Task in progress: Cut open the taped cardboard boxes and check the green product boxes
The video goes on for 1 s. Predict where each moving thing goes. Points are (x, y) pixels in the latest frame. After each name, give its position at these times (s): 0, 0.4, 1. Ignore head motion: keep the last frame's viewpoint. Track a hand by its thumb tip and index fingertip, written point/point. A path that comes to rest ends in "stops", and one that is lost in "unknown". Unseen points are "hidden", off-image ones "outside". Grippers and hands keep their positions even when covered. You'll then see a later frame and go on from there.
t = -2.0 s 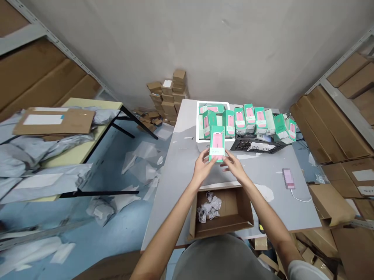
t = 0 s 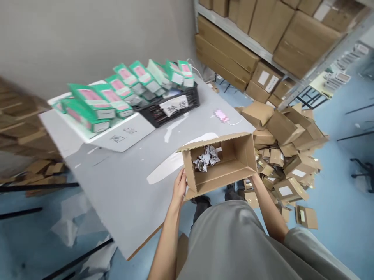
open cardboard box with crumpled paper: (219, 164) (270, 149) (276, 150)
left hand: (187, 168)/(188, 164) (250, 145)/(248, 145) (253, 152)/(249, 151)

